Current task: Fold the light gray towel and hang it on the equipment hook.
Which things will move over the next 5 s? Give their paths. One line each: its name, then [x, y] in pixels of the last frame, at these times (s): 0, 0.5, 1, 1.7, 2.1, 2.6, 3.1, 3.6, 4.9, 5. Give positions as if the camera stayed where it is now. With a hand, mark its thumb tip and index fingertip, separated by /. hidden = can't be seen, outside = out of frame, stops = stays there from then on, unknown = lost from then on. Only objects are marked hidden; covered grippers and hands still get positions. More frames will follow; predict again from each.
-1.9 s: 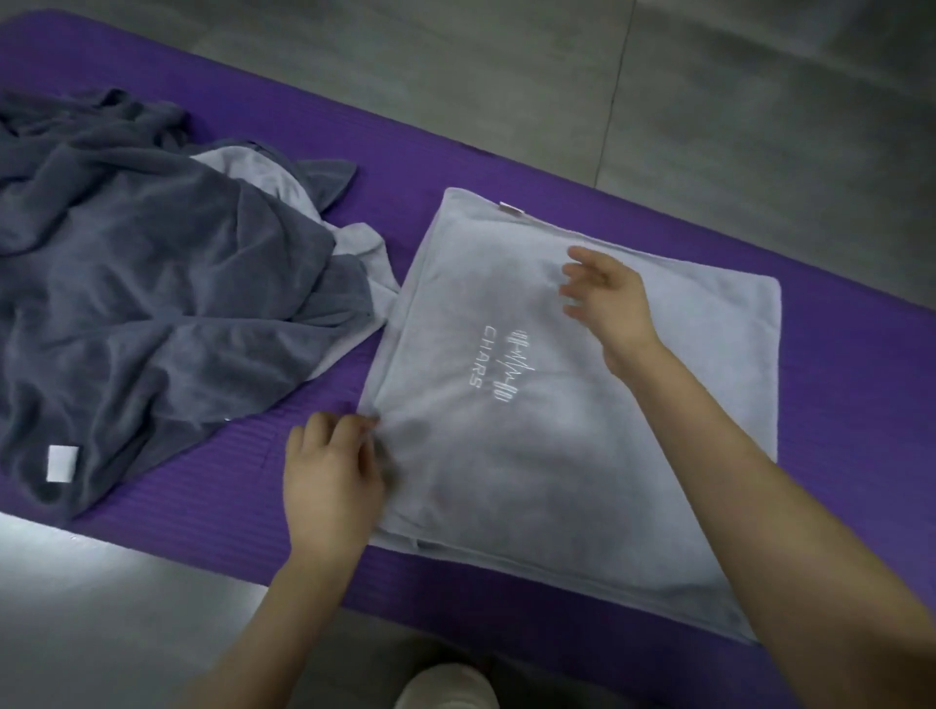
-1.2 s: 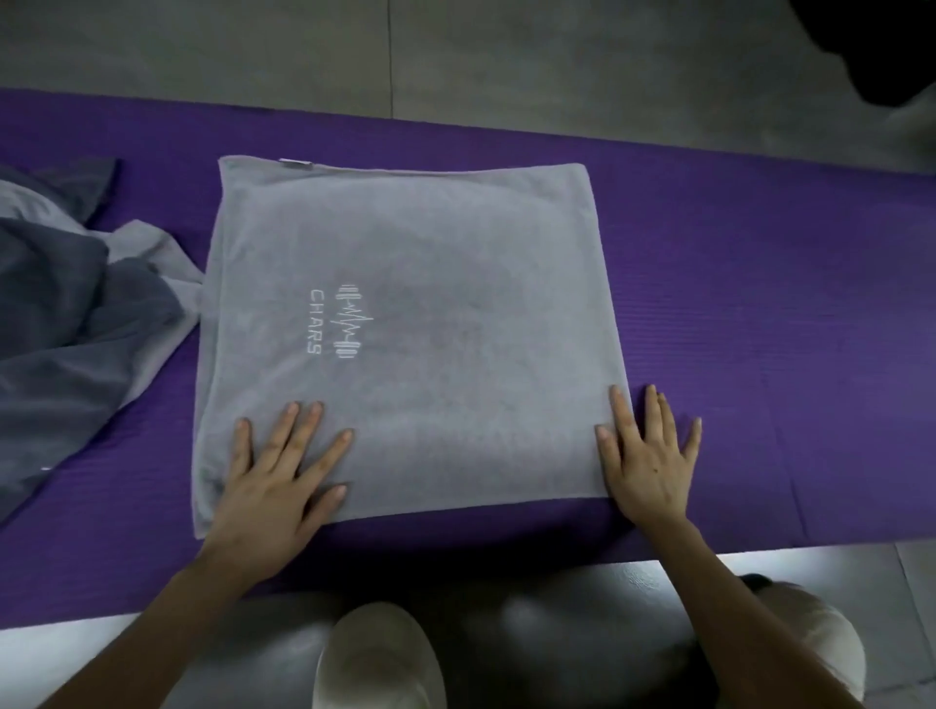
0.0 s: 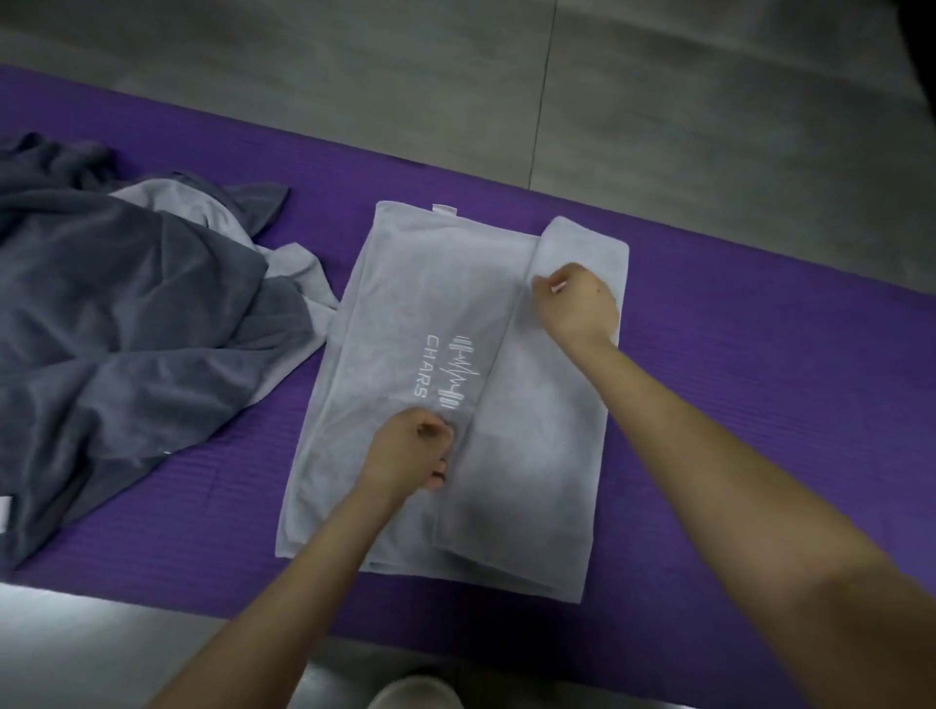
light gray towel: [475, 398] [473, 408] [467, 395] [428, 395] [532, 422] [593, 456] [582, 468] [590, 463] [660, 472] [655, 454]
left hand: [444, 430]/[453, 441] [482, 438]/[461, 426] [415, 443]/[410, 444] [317, 465]/[295, 459] [408, 382]/[405, 373] [535, 489]/[515, 477] [411, 506]/[424, 501] [452, 358]/[454, 356] [672, 471]/[633, 435] [691, 441]/[646, 417]
right hand: [542, 274]/[550, 281] [535, 250]/[546, 259] [502, 192]/[510, 205] [515, 292]/[527, 315] [679, 421]/[681, 442] [729, 544]/[741, 527] [747, 586]/[719, 567] [769, 467]/[761, 455] [713, 434]/[692, 415] [719, 403]/[717, 379]

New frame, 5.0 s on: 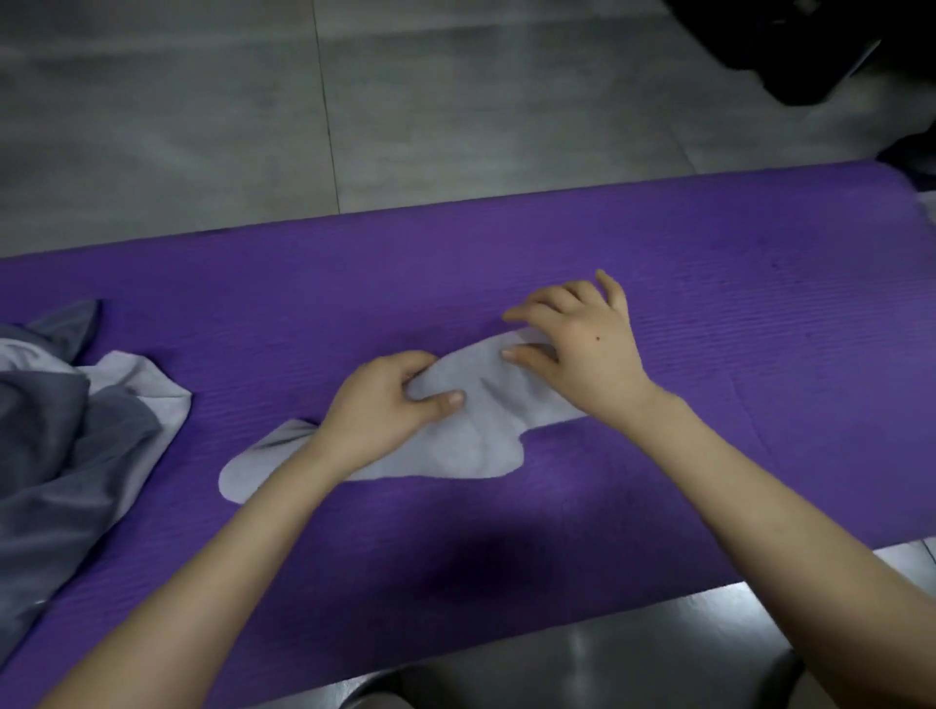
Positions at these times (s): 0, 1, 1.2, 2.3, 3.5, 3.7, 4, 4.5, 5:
light gray towel: [471, 409] [431, 321] [492, 310] hidden hidden hidden outside outside outside
left hand: [472, 388]/[453, 381] [404, 290]/[394, 274] [460, 303]/[444, 277] unknown
right hand: [506, 344]/[512, 322] [453, 257]/[465, 211] [528, 278]/[534, 230] unknown

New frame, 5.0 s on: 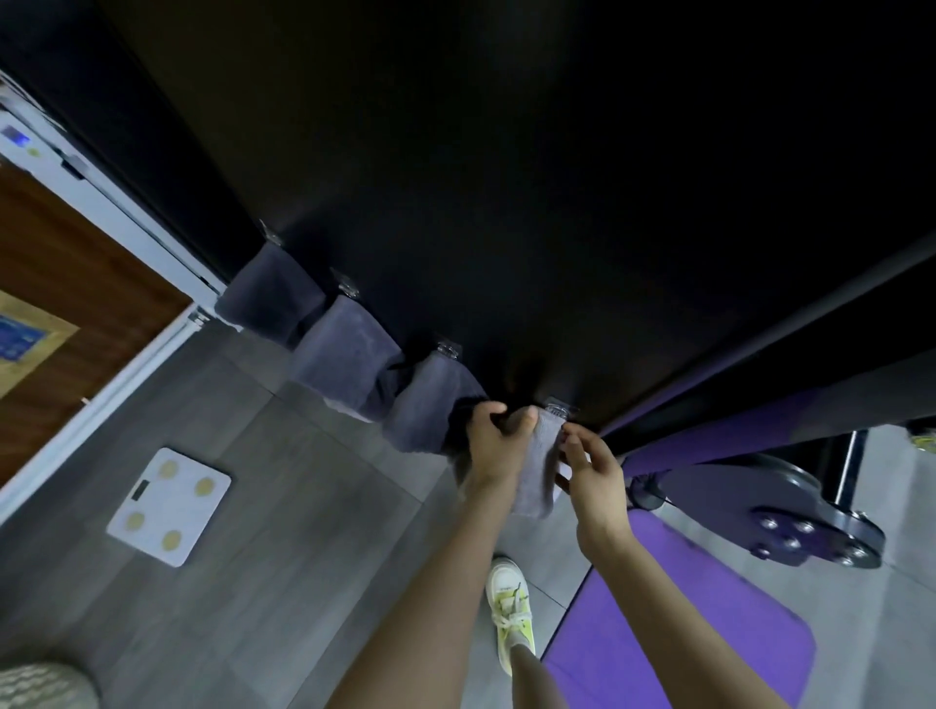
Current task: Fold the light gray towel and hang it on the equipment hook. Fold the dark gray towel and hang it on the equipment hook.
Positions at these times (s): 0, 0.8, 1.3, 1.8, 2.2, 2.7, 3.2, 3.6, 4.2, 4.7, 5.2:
left hand: [532, 407]/[515, 409] [511, 427]/[515, 433] [552, 554]/[544, 550] outside outside unknown
right hand: [571, 441]/[557, 430] [575, 443]/[567, 444] [602, 610]/[606, 628] outside outside outside outside outside outside outside outside

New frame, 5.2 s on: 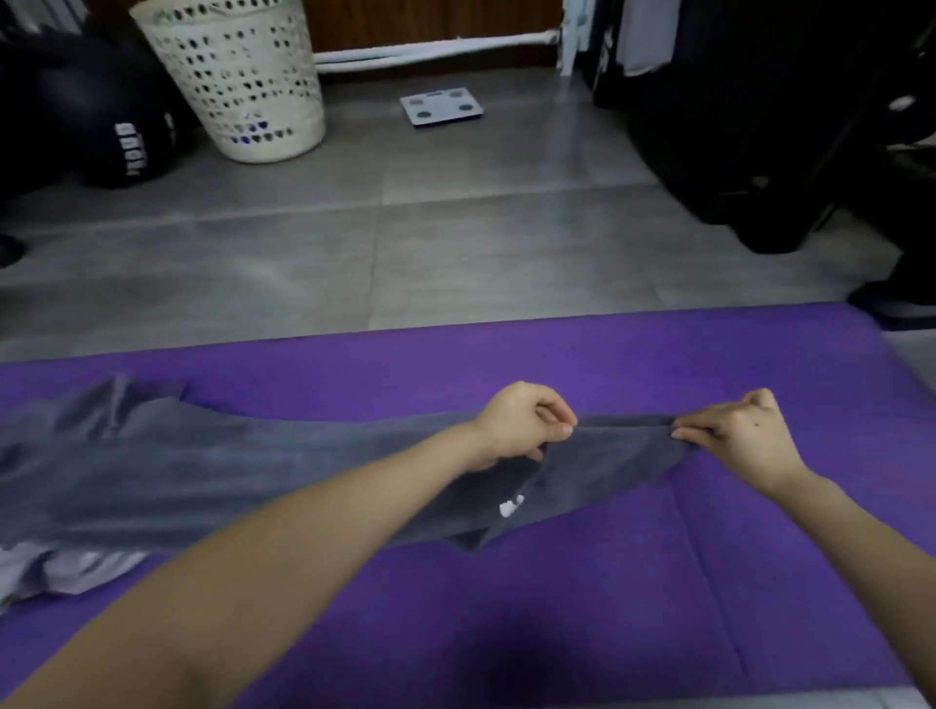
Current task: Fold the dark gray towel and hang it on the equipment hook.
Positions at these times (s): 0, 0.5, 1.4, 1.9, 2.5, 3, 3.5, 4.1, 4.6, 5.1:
dark gray towel: [278, 468] [431, 491] [381, 496] [346, 500] [376, 479] [419, 421] [474, 496] [479, 534] [474, 519] [431, 458]
left hand: [566, 430]/[571, 426] [403, 464]/[408, 459] [220, 474]/[219, 442] [161, 494]/[163, 491] [280, 516]/[289, 508] [257, 428]/[239, 423] [341, 331]/[344, 326] [331, 491]/[323, 510] [334, 494]/[330, 502] [185, 384]/[171, 411]
right hand: [670, 422]/[675, 432] [542, 483]/[547, 471] [447, 432]/[455, 431] [364, 516]/[358, 490] [387, 478]/[391, 472] [452, 373]/[454, 373] [560, 343]/[555, 341] [472, 417]/[490, 387] [526, 399]/[530, 400] [551, 371]/[558, 370]

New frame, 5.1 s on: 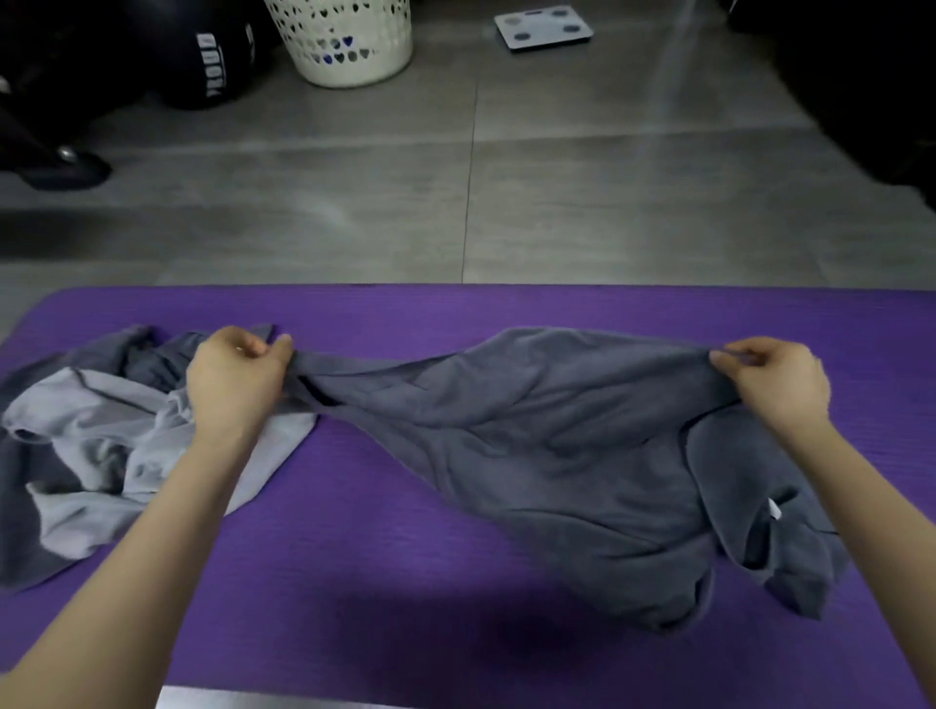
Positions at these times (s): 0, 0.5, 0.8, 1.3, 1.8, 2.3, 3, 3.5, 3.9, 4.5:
dark gray towel: [585, 453] [546, 476] [587, 480] [592, 496] [479, 442] [494, 431] [579, 387] [681, 412] [605, 392] [549, 385]
left hand: [284, 331]/[269, 361] [432, 375]/[426, 365] [563, 407]/[592, 400] [397, 423]/[372, 403] [347, 268]/[262, 265] [430, 333]/[417, 315] [775, 480]/[784, 445] [794, 244]/[789, 218] [825, 479]/[790, 456] [678, 377]/[669, 377]
right hand: [708, 353]/[715, 352] [620, 415]/[618, 407] [642, 410]/[637, 409] [704, 347]/[698, 338] [639, 285]/[644, 286] [667, 364]/[670, 355] [841, 494]/[846, 490] outside [873, 437]/[846, 453] [835, 388]/[839, 403]

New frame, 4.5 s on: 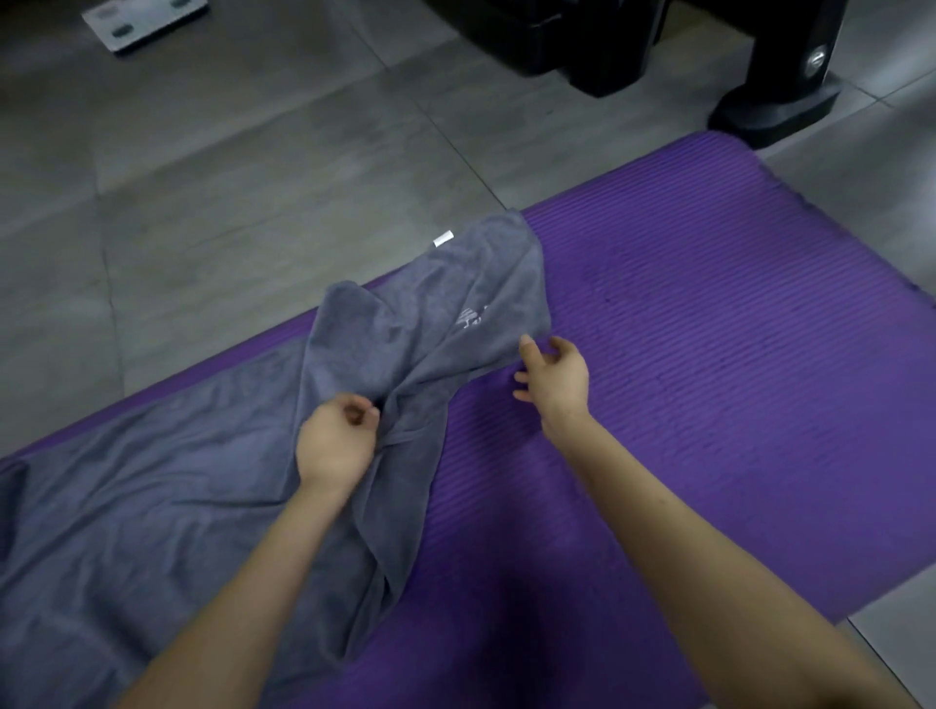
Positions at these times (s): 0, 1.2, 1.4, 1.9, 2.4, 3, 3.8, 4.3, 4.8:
dark gray towel: [205, 519] [398, 493] [426, 472] [437, 492] [383, 531] [395, 570] [368, 537] [302, 553] [338, 537]
left hand: [371, 410]/[367, 410] [777, 515]/[770, 488] [584, 523]/[589, 506] [167, 700]/[169, 686] outside outside [74, 490]/[73, 482] outside [179, 498]/[184, 479]
right hand: [522, 339]/[546, 341] [848, 332]/[853, 303] [694, 415]/[686, 402] [361, 661]/[378, 625] [342, 661]/[353, 638] outside [209, 430]/[224, 411] [130, 401]/[142, 400] [344, 429]/[351, 422]

